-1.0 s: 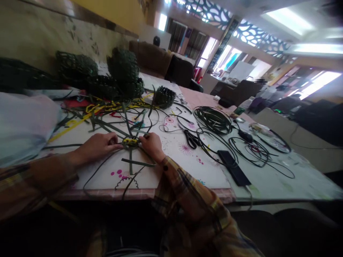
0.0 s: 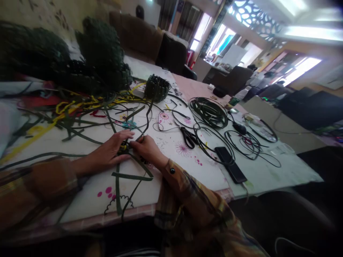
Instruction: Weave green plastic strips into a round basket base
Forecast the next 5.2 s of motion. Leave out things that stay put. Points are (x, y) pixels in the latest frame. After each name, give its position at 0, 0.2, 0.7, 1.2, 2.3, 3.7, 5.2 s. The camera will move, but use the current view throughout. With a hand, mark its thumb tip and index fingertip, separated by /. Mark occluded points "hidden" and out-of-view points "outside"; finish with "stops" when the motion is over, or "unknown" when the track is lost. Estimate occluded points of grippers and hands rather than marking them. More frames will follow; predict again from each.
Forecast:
right hand: (129, 143)/(136, 151) (130, 143)/(138, 151) (136, 146)/(136, 152) (136, 148)/(139, 155) (136, 152)/(131, 144) (140, 157)/(143, 162) (125, 166)/(123, 169)

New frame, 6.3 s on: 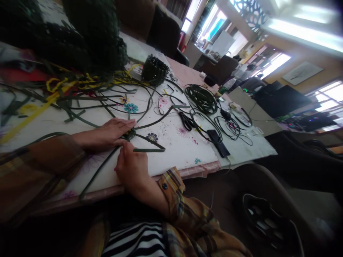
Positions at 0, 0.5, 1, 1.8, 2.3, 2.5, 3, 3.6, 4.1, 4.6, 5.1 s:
green and yellow woven basket base: (129, 133) (128, 133) (128, 133) (129, 134) (128, 134) (128, 134) (128, 134) (128, 133) (122, 133) stops
left hand: (127, 141)/(136, 124) (125, 137)/(134, 125) (127, 141)/(136, 125) (126, 142)/(137, 126) (129, 141)/(138, 127) (130, 140)/(138, 127) (127, 142)/(138, 127) (129, 135)/(138, 128) (111, 105)/(127, 111) unknown
right hand: (121, 156)/(120, 152) (123, 163)/(119, 150) (120, 165)/(121, 147) (115, 164)/(112, 161) (109, 163)/(112, 169) (105, 158)/(110, 165) (108, 168)/(110, 170) (100, 158)/(101, 166) (102, 132)/(107, 141) (107, 117)/(116, 125) (120, 118)/(123, 123)

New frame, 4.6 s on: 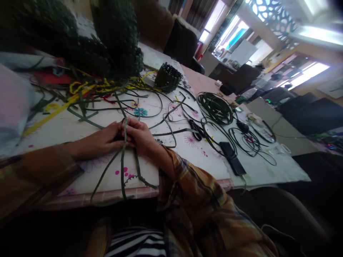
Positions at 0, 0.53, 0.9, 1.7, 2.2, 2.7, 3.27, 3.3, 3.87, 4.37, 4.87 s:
green and yellow woven basket base: (128, 138) (129, 137) (128, 136) (127, 136) (128, 137) (124, 138) (123, 138) (123, 138) (122, 136) stops
right hand: (115, 120)/(123, 127) (129, 122)/(130, 126) (130, 122)/(131, 125) (125, 122)/(126, 126) (122, 122)/(122, 126) (118, 128)/(114, 129) (116, 129)/(121, 132) (117, 129)/(121, 132) (120, 130)/(122, 132) (118, 125)/(117, 128) (119, 125)/(120, 128)

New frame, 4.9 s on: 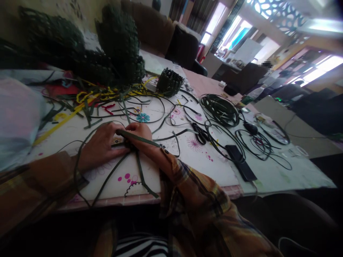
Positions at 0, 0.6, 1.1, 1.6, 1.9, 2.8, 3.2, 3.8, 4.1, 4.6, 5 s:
green and yellow woven basket base: (123, 142) (126, 141) (124, 140) (126, 141) (127, 141) (131, 143) (134, 143) (136, 140) (136, 141) (135, 141) (133, 141)
left hand: (130, 146)/(123, 134) (109, 132)/(104, 143) unknown
right hand: (122, 132)/(123, 134) (129, 130)/(126, 133) (129, 129)/(126, 133) (129, 129)/(126, 134) (127, 130)/(126, 135) (133, 123)/(134, 129) (140, 122)/(136, 127) (143, 123)/(142, 127) (148, 123)/(146, 125) stops

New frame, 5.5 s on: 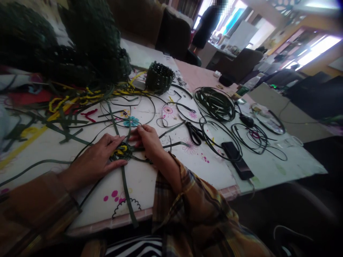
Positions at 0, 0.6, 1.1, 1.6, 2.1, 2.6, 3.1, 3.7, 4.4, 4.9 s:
left hand: (126, 160)/(127, 137) (126, 160)/(127, 138) (126, 160)/(127, 139) (127, 159)/(118, 125) (125, 161)/(128, 139) (126, 161)/(131, 141) (128, 157)/(128, 141) (129, 156)/(130, 141) (130, 158)/(132, 143) (130, 160)/(133, 142)
right hand: (136, 126)/(134, 131) (130, 123)/(134, 131) (130, 134)/(127, 139) (136, 138)/(133, 140) (137, 140)/(135, 140) (138, 132)/(139, 135) (164, 111)/(171, 100) (214, 149)/(214, 153) (141, 133)/(140, 134) (141, 145)/(139, 148)

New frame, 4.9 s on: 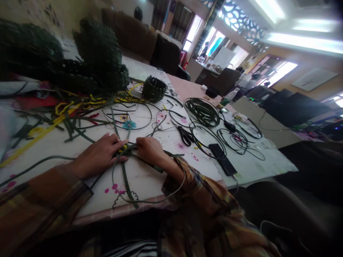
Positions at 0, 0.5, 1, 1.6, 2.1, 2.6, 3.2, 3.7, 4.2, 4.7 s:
left hand: (129, 158)/(131, 143) (128, 156)/(130, 140) (125, 159)/(133, 143) (125, 158)/(133, 141) (127, 158)/(135, 148) (127, 159)/(136, 147) (131, 156)/(135, 144) (132, 155)/(136, 145) (133, 155)/(136, 145) (136, 150)/(137, 145)
right hand: (139, 145)/(137, 148) (139, 150)/(137, 153) (136, 151)/(135, 153) (142, 148)/(140, 151) (142, 152)/(140, 155) (142, 151)/(140, 155) (146, 147)/(144, 152) (148, 145)/(148, 151) (150, 142)/(150, 145) (143, 139)/(147, 141)

